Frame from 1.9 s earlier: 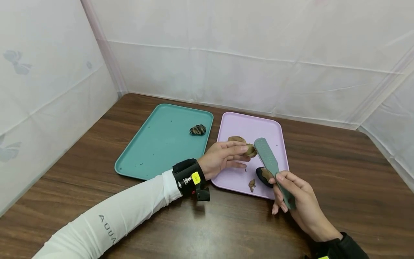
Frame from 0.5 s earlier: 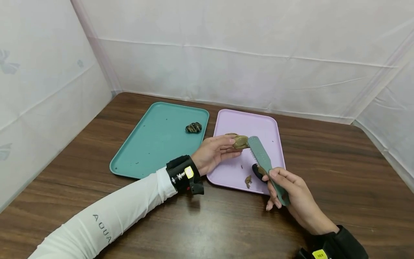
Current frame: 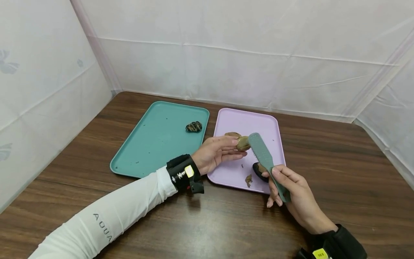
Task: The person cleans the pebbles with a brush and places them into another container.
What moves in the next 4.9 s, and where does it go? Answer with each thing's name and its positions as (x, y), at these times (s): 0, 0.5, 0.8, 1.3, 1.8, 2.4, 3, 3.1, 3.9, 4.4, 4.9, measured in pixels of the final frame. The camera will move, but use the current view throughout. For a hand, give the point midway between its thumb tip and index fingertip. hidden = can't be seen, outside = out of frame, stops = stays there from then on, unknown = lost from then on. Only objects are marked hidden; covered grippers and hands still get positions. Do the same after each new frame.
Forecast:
left hand: (234, 140) (233, 137) (235, 140) (235, 141) (234, 138) (232, 138) (233, 138) (232, 137) (235, 140) (238, 146) (239, 153)

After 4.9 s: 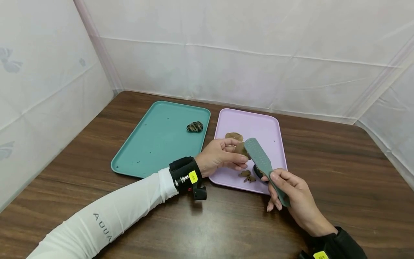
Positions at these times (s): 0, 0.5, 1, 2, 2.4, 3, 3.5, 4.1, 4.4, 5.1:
left hand: (240, 153) (237, 142) (237, 142) (236, 140) (237, 146) (235, 141) (235, 142) (237, 144) (234, 141) (236, 145)

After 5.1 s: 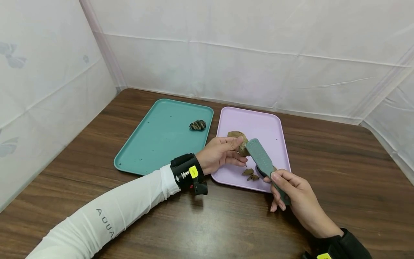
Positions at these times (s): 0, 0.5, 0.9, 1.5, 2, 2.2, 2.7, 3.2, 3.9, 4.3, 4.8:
left hand: (240, 144) (238, 141) (240, 143) (237, 139) (236, 139) (237, 138) (240, 139) (239, 137) (237, 136) (239, 137) (235, 135)

